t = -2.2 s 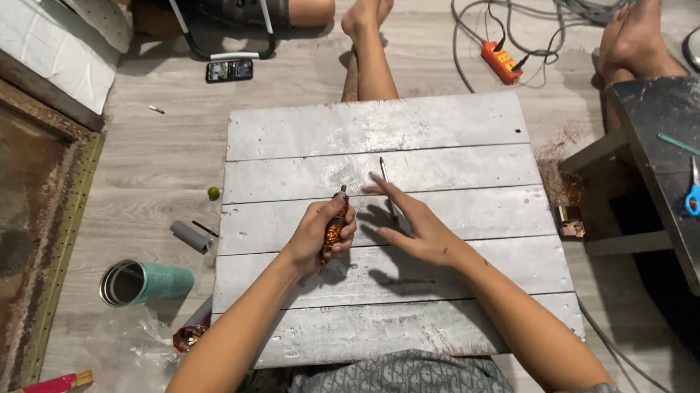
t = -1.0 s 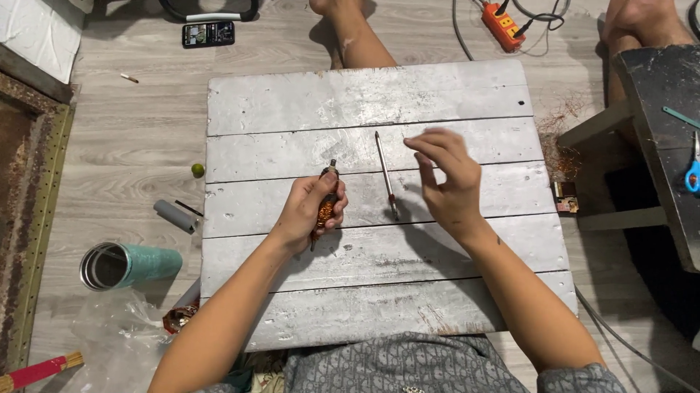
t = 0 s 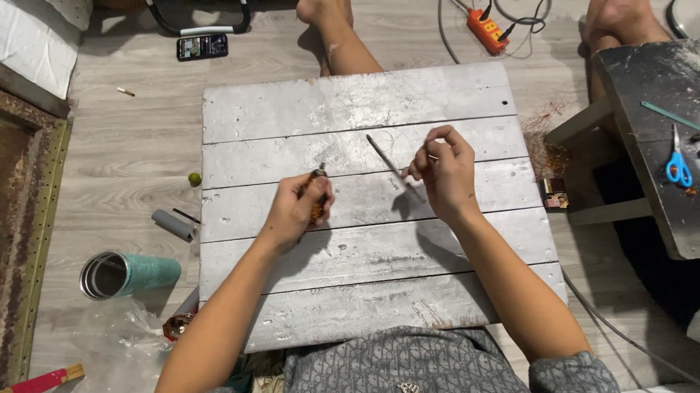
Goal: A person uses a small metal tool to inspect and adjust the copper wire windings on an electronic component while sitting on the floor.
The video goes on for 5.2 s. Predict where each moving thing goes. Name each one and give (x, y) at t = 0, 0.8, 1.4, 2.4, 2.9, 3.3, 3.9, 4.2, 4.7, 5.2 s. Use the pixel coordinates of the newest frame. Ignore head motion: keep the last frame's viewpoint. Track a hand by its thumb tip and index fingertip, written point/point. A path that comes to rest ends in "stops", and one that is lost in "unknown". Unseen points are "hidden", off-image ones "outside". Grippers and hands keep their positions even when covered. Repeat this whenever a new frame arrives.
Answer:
copper-wound motor armature: (318, 204) (45, 191) (161, 195) (335, 197) (345, 213) (352, 236) (347, 235) (347, 214) (348, 231) (346, 214)
thin metal screwdriver shaft: (394, 168) (436, 147) stops
left hand: (326, 175)/(331, 198) (0, 146)/(29, 154) (146, 145)/(169, 175) (340, 211)/(330, 211) (350, 227)/(336, 229) (360, 252)/(346, 253) (350, 253)/(340, 252) (352, 226)/(342, 229) (348, 244)/(341, 245) (349, 226)/(334, 236)
right hand: (430, 143)/(429, 141) (501, 116)/(496, 118) (510, 122)/(527, 86) (370, 209)/(363, 215) (370, 220)/(372, 228) (369, 208)/(362, 215) (372, 212)/(362, 217) (367, 220)/(363, 226) (368, 206)/(363, 213) (367, 208)/(370, 213)

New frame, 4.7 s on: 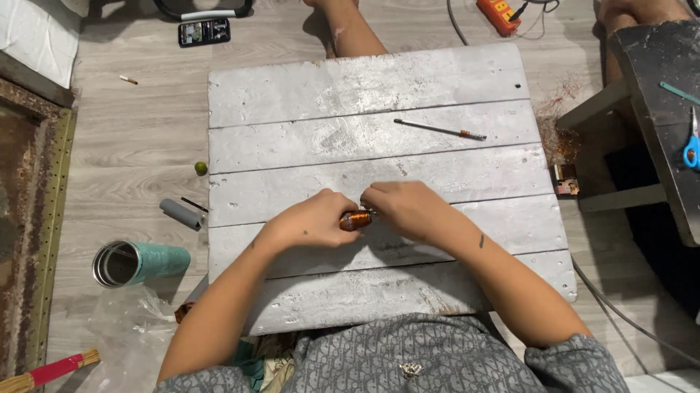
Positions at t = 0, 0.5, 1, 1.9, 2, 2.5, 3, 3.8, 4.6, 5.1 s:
copper-wound motor armature: (353, 221) (351, 204) (334, 178) (325, 179) (326, 180) (326, 179) (331, 185) (332, 188) (333, 191) (308, 179)
left hand: (353, 233)/(347, 235) (355, 215)/(340, 225) (361, 181)/(339, 207) (340, 161)/(339, 190) (341, 161)/(339, 191) (344, 155)/(340, 182) (344, 163)/(344, 189) (347, 169)/(343, 198) (350, 165)/(348, 192) (310, 138)/(321, 167)
right hand: (373, 195)/(368, 203) (371, 197)/(375, 202) (364, 199)/(359, 190) (381, 175)/(376, 146) (383, 172)/(374, 151) (385, 170)/(370, 158) (381, 176)/(374, 171) (390, 168)/(376, 160) (375, 186)/(371, 189) (383, 172)/(370, 157)

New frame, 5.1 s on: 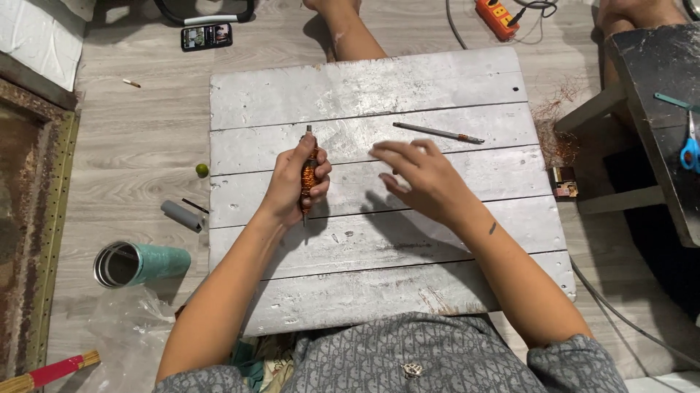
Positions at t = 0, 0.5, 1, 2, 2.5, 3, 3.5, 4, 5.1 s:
left hand: (309, 133)/(320, 163) (304, 130)/(315, 158) (301, 126)/(312, 156) (301, 126)/(313, 155) (299, 125)/(311, 154) (295, 123)/(306, 153) (299, 124)/(308, 152) (300, 124)/(309, 152) (321, 139)/(325, 164)
right hand: (382, 168)/(370, 153) (429, 124)/(423, 106) (447, 114)/(438, 104) (433, 127)/(430, 106) (443, 132)/(430, 138) (443, 125)/(433, 119) (457, 131)/(440, 125) (430, 160)/(450, 166) (434, 122)/(446, 76)

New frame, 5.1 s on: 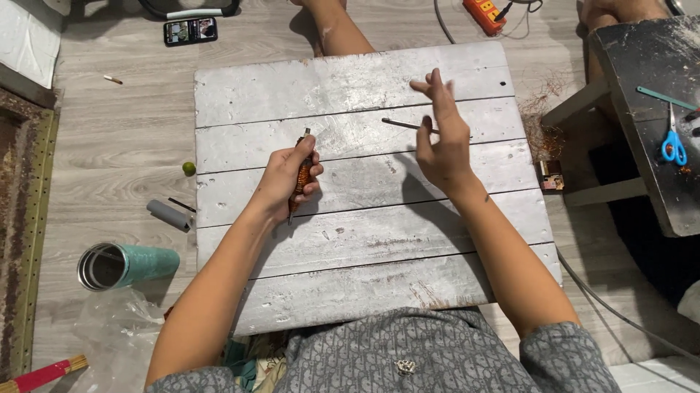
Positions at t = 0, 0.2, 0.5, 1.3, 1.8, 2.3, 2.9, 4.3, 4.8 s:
copper-wound motor armature: (301, 177) (298, 174) (292, 167) (195, 152) (192, 148) (174, 148) (256, 126) (338, 180) (327, 179)
left hand: (310, 137)/(315, 163) (305, 135)/(311, 161) (298, 130)/(301, 156) (186, 105)/(206, 130) (187, 104)/(200, 129) (170, 104)/(184, 129) (278, 119)/(275, 148) (350, 192)/(341, 200) (345, 191)/(330, 199)
right hand: (424, 119)/(435, 73) (469, 104)/(458, 105) (461, 112)/(476, 146) (489, 169)/(508, 182) (498, 160)/(518, 174) (508, 160)/(524, 171) (448, 173)/(490, 91) (362, 197)/(352, 198) (363, 192)/(346, 190)

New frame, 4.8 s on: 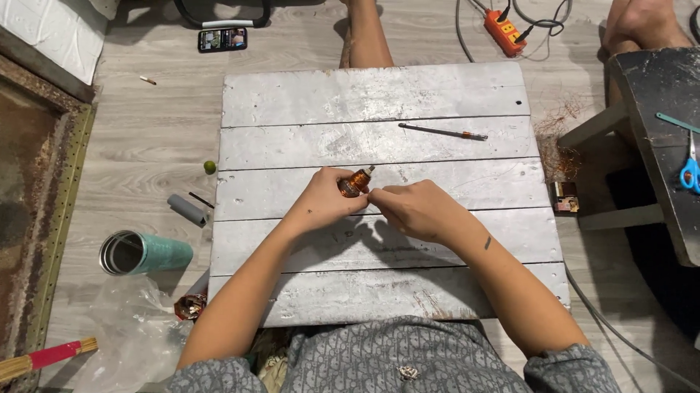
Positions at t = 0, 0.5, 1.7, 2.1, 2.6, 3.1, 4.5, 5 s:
copper-wound motor armature: (352, 184) (372, 218) (349, 191) (358, 217) (366, 230) (353, 214) (343, 174) (360, 225)
left hand: (369, 197)/(354, 204) (386, 241)/(369, 242) (365, 214)/(344, 216) (370, 239)/(353, 237) (369, 247)/(348, 244) (363, 230)/(354, 231) (357, 188)/(342, 194) (364, 236)/(357, 237)
right hand: (386, 200)/(369, 196) (396, 193)/(384, 193) (387, 200)/(372, 203) (374, 219)/(367, 218) (389, 197)/(385, 200) (385, 197)/(375, 198) (377, 193)/(368, 197) (386, 179)/(380, 185)

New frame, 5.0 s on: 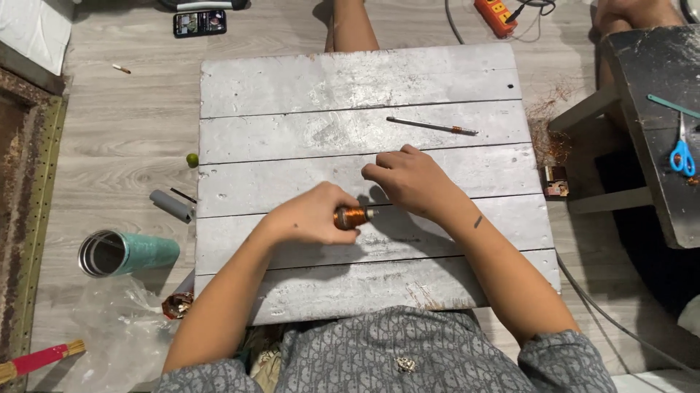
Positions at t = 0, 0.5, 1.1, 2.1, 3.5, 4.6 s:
copper-wound motor armature: (349, 217) (333, 178) (348, 211) (334, 173) (265, 149) (319, 156)
thin metal screwdriver shaft: (432, 126) (432, 126) (432, 126) (432, 126) (382, 139) (441, 120)
left hand: (353, 229)/(346, 229) (347, 191)/(326, 198) (350, 227)/(336, 230) (352, 186)/(330, 201) (270, 109)/(280, 142) (342, 147)/(330, 183)
right hand: (375, 169)/(368, 175) (358, 194)/(360, 200) (363, 183)/(363, 190) (352, 182)/(350, 184) (387, 144)/(384, 138) (443, 121)/(442, 115)

